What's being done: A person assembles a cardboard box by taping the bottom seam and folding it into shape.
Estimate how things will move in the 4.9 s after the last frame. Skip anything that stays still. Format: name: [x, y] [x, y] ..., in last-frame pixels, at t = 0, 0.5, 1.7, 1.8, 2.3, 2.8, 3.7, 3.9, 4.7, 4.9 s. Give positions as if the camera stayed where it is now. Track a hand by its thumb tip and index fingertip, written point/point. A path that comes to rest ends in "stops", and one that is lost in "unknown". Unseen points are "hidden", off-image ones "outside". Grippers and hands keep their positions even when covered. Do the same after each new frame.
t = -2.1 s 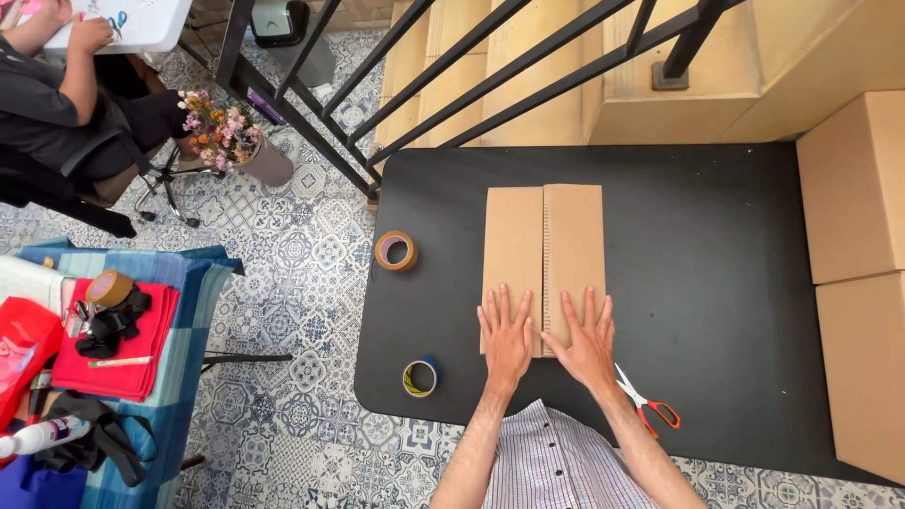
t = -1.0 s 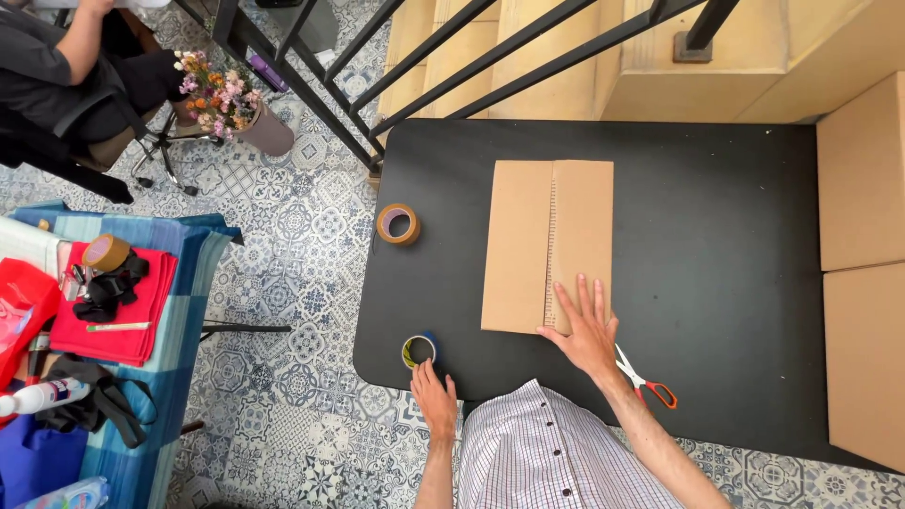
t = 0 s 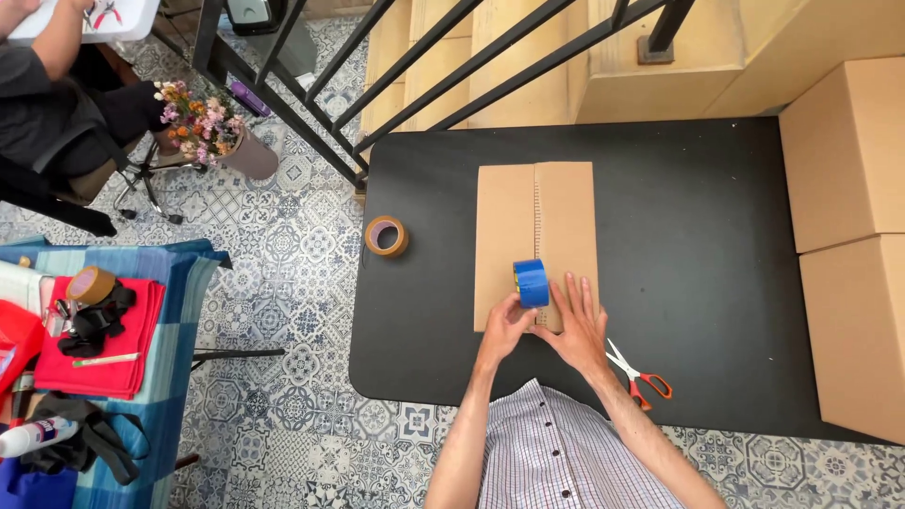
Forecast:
blue tape roll: [530, 283] [535, 289] [535, 285] [536, 285] [535, 279] [538, 279] [548, 270] [549, 268] [544, 238] [543, 232]
left hand: [542, 310]/[537, 297] [543, 315]/[544, 306] [543, 311]/[546, 305] [545, 311]/[548, 306] [540, 303]/[542, 302] [545, 308]/[548, 300] [548, 295]/[554, 290] [549, 287]/[548, 289] [551, 260]/[545, 274] [544, 246]/[538, 267]
right hand: [529, 327]/[548, 283] [533, 332]/[558, 280] [550, 305]/[554, 306] [554, 306]/[555, 307] [548, 300]/[546, 298] [552, 303]/[549, 301] [567, 318]/[561, 320] [574, 304]/[570, 306] [560, 164]/[567, 162] [549, 121]/[551, 120]

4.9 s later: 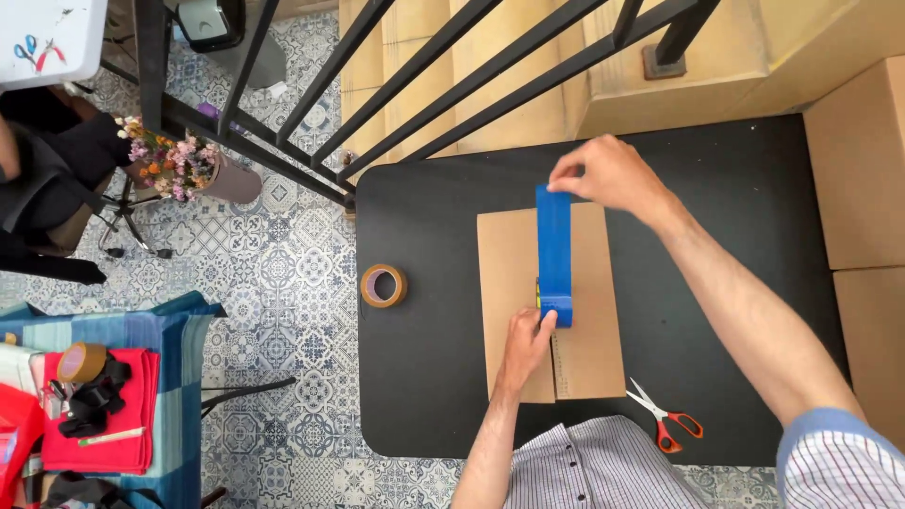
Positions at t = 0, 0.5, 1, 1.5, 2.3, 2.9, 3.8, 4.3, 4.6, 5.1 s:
blue tape roll: [554, 304] [546, 281] [546, 280] [550, 278] [548, 285] [554, 290] [553, 335] [561, 380] [562, 416] [570, 445]
left hand: [556, 315]/[551, 337] [543, 275]/[566, 302] [540, 278]/[573, 310] [544, 282]/[576, 315] [538, 290]/[577, 321] [537, 290]/[562, 323] [557, 410]/[565, 379] [557, 405]/[559, 377] [546, 396]/[553, 368] [547, 391]/[555, 362]
right hand: [553, 190]/[554, 188] [547, 155]/[547, 155] [538, 172]/[536, 169] [538, 196]/[539, 194] [532, 166]/[526, 206] [621, 242]/[585, 256] [543, 350]/[544, 333] [550, 378]/[552, 366] [564, 396]/[558, 399] [571, 434]/[561, 433]

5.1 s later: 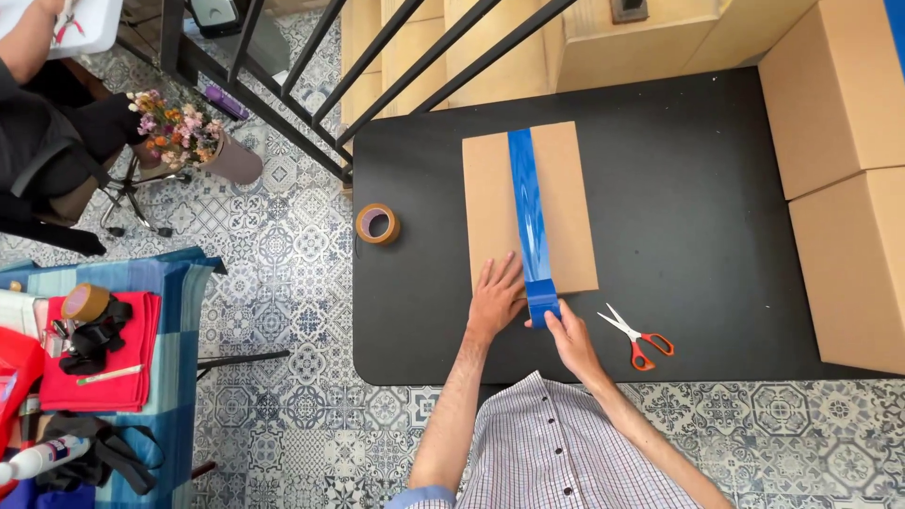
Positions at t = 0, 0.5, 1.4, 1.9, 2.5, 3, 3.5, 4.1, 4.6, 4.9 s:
cardboard box: [529, 212] [527, 192] stops
blue tape roll: [543, 304] [545, 325] [548, 332] [541, 331] [538, 304] [540, 294] [540, 294] [544, 315] stops
orange-handled scissors: [636, 336] [636, 336] [636, 336] [636, 336] [636, 336] [636, 336] [641, 342] [639, 344] [613, 319] [595, 300]
left hand: [528, 302]/[535, 271] [526, 290]/[531, 262] [533, 283]/[532, 250] [542, 270]/[511, 229] [550, 281]/[518, 226] [549, 279]/[517, 228] [526, 300]/[522, 305] [548, 312]/[552, 312] [544, 315]/[551, 322] [546, 314]/[550, 323]
right hand: [547, 313]/[539, 316] [541, 343]/[543, 328] [545, 339]/[545, 344] [540, 344]/[539, 341] [541, 323]/[538, 320] [589, 317]/[581, 308] [640, 367]/[659, 343] [635, 365]/[653, 348] [625, 340]/[618, 316] [606, 328]/[605, 304]

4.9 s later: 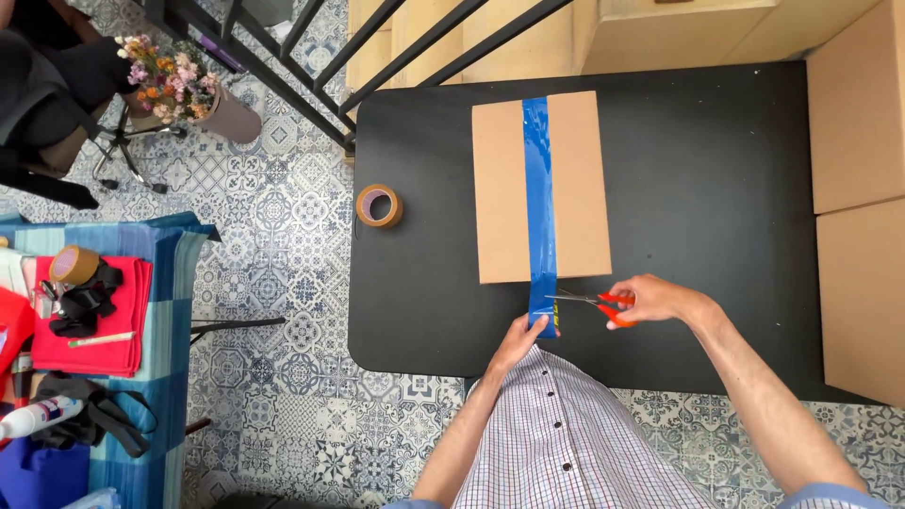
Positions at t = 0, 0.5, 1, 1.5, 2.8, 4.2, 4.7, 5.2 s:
blue tape roll: [544, 320] [542, 320] [541, 320] [525, 329] [437, 326] stops
orange-handled scissors: [601, 303] [589, 297] [588, 297] [586, 311] [610, 333] stops
left hand: [549, 314]/[552, 324] [548, 317]/[549, 330] [547, 318]/[550, 330] [539, 329]/[533, 344] [541, 282]/[539, 286] [542, 280]/[528, 253] stops
right hand: [610, 335]/[611, 307] [599, 326]/[601, 304] [600, 322]/[601, 305] [599, 341]/[600, 321] [549, 285]/[546, 290] [546, 282]/[553, 299] [546, 291]/[537, 302] [542, 285]/[539, 284]

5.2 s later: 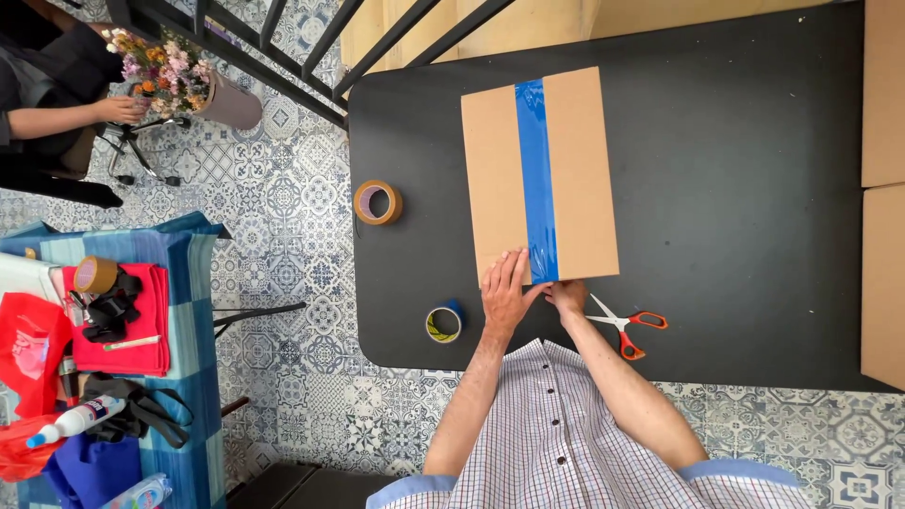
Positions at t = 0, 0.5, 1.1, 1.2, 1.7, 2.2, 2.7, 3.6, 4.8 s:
cardboard box: [539, 178] [539, 178] [539, 178] [539, 178] [539, 178] [539, 178] [539, 178] [537, 173] [665, 301]
left hand: [551, 283]/[526, 251] [552, 282]/[528, 251] [549, 277]/[525, 249] [550, 280]/[526, 252] [548, 282]/[523, 252] [486, 235]/[461, 215] [509, 227]/[489, 203] [468, 215]/[461, 199] [571, 300]/[586, 295]
right hand: [551, 277]/[549, 275] [547, 287]/[541, 277] [532, 303]/[529, 276] [531, 308]/[528, 279] [582, 298]/[563, 294] [604, 223]/[605, 190] [515, 213]/[494, 180] [612, 168]/[603, 164] [699, 402]/[692, 384]

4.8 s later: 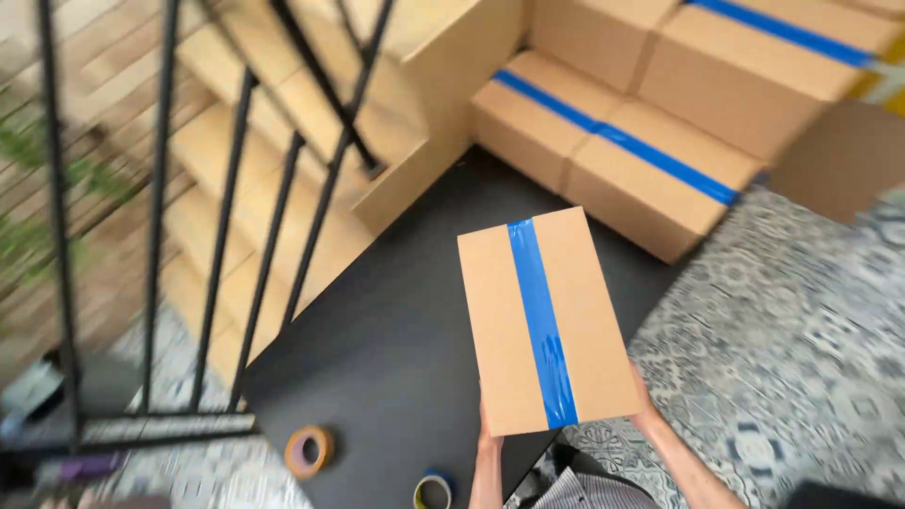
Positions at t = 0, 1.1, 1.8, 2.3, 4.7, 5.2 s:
cardboard box: [543, 322] [648, 171] [609, 115] [602, 86] hidden hidden
left hand: [488, 373]/[497, 362] [583, 269]/[592, 263] [596, 156]/[602, 152] [637, 140]/[595, 143] unknown
right hand: [625, 358]/[612, 353] [775, 183]/[746, 178] [706, 118]/[683, 119] [684, 127]/[693, 105] unknown

